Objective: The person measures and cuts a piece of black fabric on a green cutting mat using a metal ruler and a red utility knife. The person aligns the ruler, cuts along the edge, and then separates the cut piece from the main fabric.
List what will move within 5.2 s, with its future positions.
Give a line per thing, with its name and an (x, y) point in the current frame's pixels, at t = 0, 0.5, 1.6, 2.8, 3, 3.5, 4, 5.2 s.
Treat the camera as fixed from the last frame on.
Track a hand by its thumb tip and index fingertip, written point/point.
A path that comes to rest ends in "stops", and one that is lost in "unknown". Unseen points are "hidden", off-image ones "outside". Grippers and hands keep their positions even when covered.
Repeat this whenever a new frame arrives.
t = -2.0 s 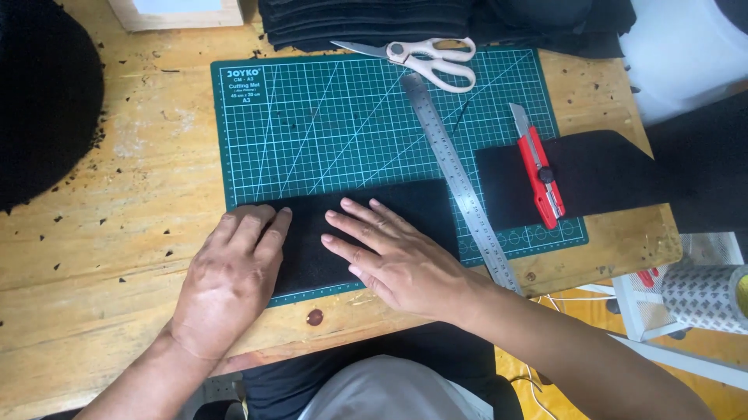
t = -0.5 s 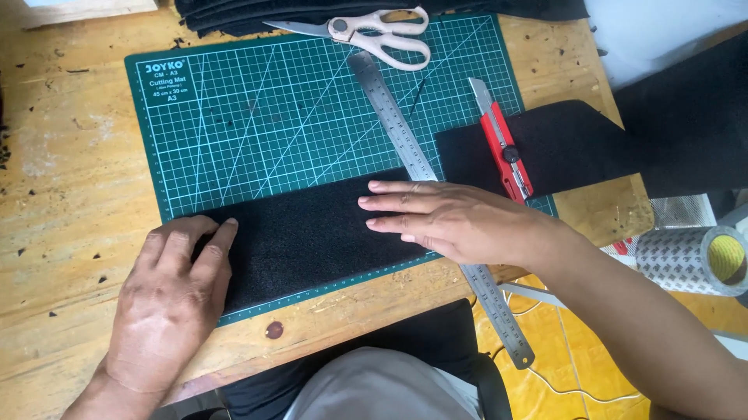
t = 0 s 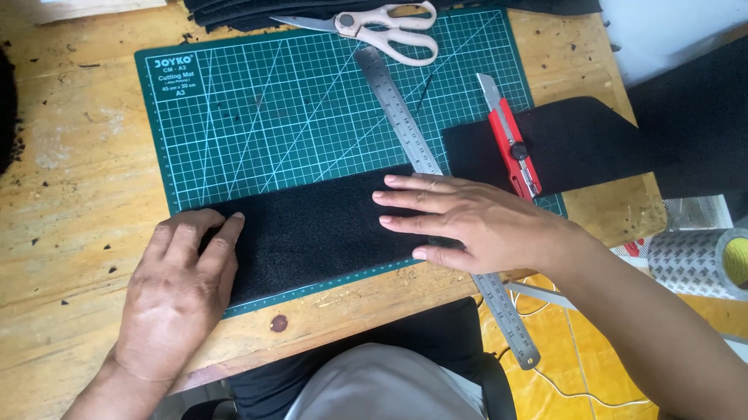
left hand: (230, 244)/(243, 215) (239, 268)/(235, 230) (209, 305)/(218, 251) (214, 306)/(221, 248) (213, 307)/(222, 248) (212, 307)/(221, 248) (211, 310)/(217, 255) (209, 306)/(216, 253)
right hand: (417, 256)/(377, 226) (420, 250)/(376, 223) (424, 246)/(393, 232) (416, 245)/(395, 227) (418, 242)/(396, 226) (420, 242)/(396, 226) (431, 244)/(402, 227) (423, 244)/(394, 227)

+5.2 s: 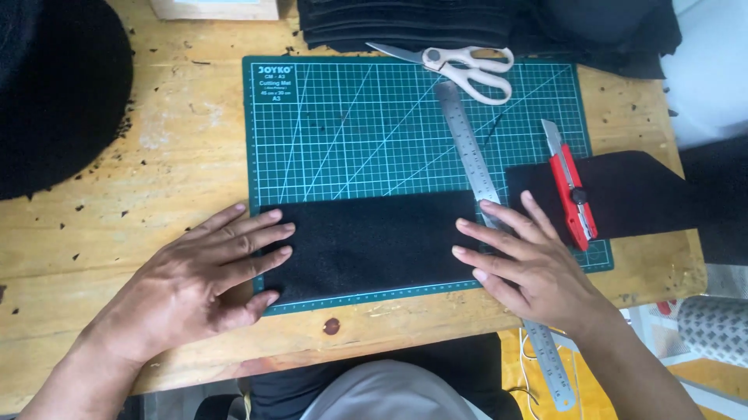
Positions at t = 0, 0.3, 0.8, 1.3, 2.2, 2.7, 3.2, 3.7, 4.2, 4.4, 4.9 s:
left hand: (277, 302)/(292, 253) (279, 299)/(294, 253) (272, 306)/(288, 257) (269, 301)/(283, 256) (282, 290)/(291, 253) (315, 265)/(305, 226) (455, 267)/(468, 231) (461, 271)/(459, 236) (460, 273)/(460, 233) (463, 272)/(465, 233) (460, 272)/(469, 238)
right hand: (477, 273)/(454, 252) (476, 275)/(453, 252) (478, 273)/(453, 252) (484, 277)/(457, 249) (475, 274)/(451, 251) (478, 269)/(456, 251) (482, 270)/(459, 251) (483, 269)/(461, 253) (491, 264)/(464, 250) (492, 260)/(465, 243) (499, 290)/(478, 264)

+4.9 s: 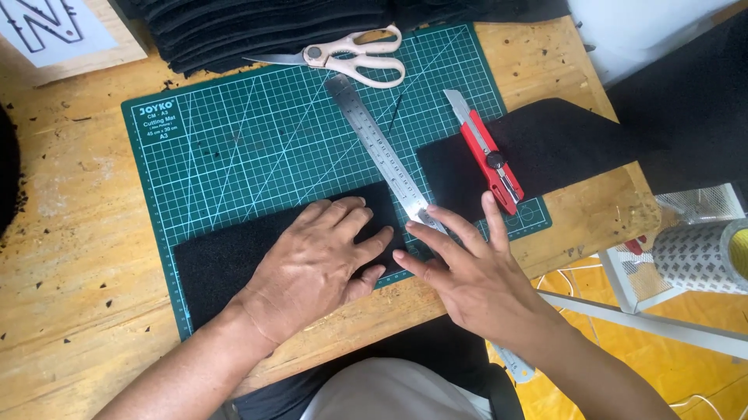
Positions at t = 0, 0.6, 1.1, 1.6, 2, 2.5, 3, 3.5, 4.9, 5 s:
metal ruler: (420, 217) (427, 224) (409, 229) (388, 229) stops
left hand: (383, 270)/(388, 232) (382, 271)/(386, 232) (384, 271)/(388, 231) (383, 272)/(376, 223) (383, 268)/(376, 218) (384, 272)/(374, 213) (384, 274)/(373, 214) (387, 273)/(374, 213) (404, 283)/(377, 214) (402, 286)/(377, 214)
right hand: (432, 278)/(397, 258) (471, 335)/(491, 269) (459, 355)/(455, 300) (424, 361)/(426, 309) (415, 362)/(418, 311) (413, 361)/(418, 311) (408, 361)/(414, 309) (401, 363)/(411, 309) (418, 330)/(410, 288) (412, 327)/(407, 286)

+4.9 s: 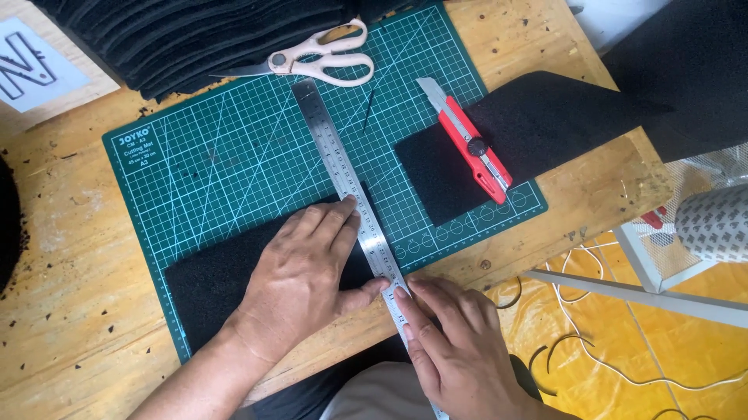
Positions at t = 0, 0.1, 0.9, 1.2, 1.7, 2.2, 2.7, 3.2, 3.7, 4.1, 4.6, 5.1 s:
red utility knife: (471, 146) (471, 146) (471, 146) (471, 146) (469, 144) (473, 138) (396, 234) (389, 234) (383, 234) (383, 232) (383, 234) (395, 258)
right hand: (408, 330)/(395, 288) (402, 328)/(391, 286) (401, 327)/(392, 290) (402, 329)/(393, 291) (465, 170)/(493, 135) (470, 166)/(489, 141) (399, 279)/(403, 223) (395, 279)/(396, 223) (384, 278)/(381, 223) (381, 275)/(380, 219) (381, 282)/(377, 226) (394, 307)/(392, 254)

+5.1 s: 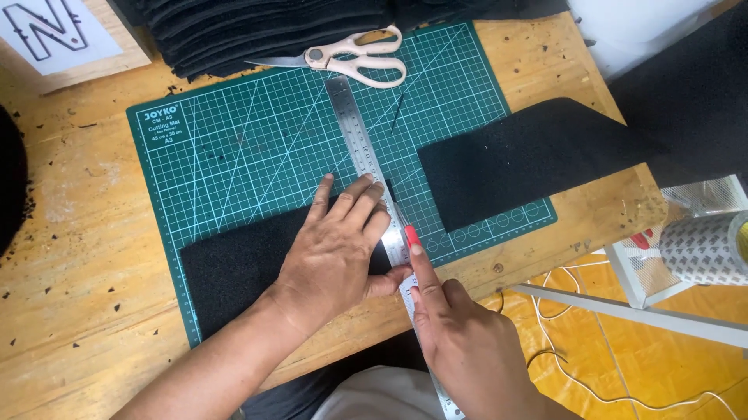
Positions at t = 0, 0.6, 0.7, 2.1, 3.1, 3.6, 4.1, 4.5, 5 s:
red utility knife: (418, 254) (427, 277) (429, 283) (421, 242) (410, 229) (417, 257) (430, 290) (439, 310) (445, 320)
right hand: (412, 303)/(417, 250) (423, 329)/(429, 279) (424, 334)/(431, 283) (416, 287)/(420, 233) (408, 267)/(409, 219) (414, 301)/(414, 250) (427, 342)/(431, 290) (433, 359)/(438, 310) (442, 373)/(445, 322)

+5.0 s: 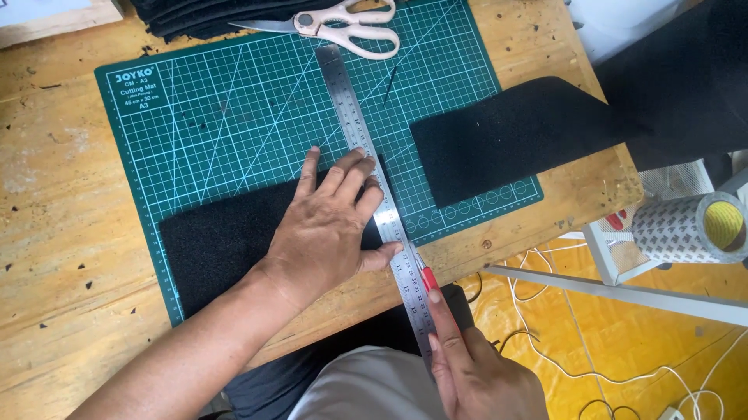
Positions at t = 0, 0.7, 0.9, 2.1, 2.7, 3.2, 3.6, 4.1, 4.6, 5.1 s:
metal ruler: (386, 212) (385, 214) (386, 215) (386, 216) (386, 216) (385, 215) (385, 215) (386, 214) (379, 217) (370, 217)
red utility knife: (436, 293) (426, 195) (420, 190) (406, 201) (435, 253) (407, 198) (402, 200) (420, 218) (467, 138) (464, 144)
left hand: (399, 253)/(373, 192) (400, 251)/(379, 189) (398, 251)/(381, 185) (395, 256)/(379, 192) (399, 254)/(376, 193) (398, 256)/(379, 192) (400, 253)/(382, 185) (401, 251)/(376, 190) (392, 246)/(362, 197) (384, 241)/(356, 194)
right hand: (431, 346)/(436, 295) (423, 241)/(429, 190) (413, 236)/(424, 182) (403, 239)/(404, 192) (441, 303)/(439, 245) (406, 236)/(407, 189) (398, 238)/(399, 189) (418, 258)/(419, 210) (467, 171)/(449, 122) (395, 187)/(397, 149)

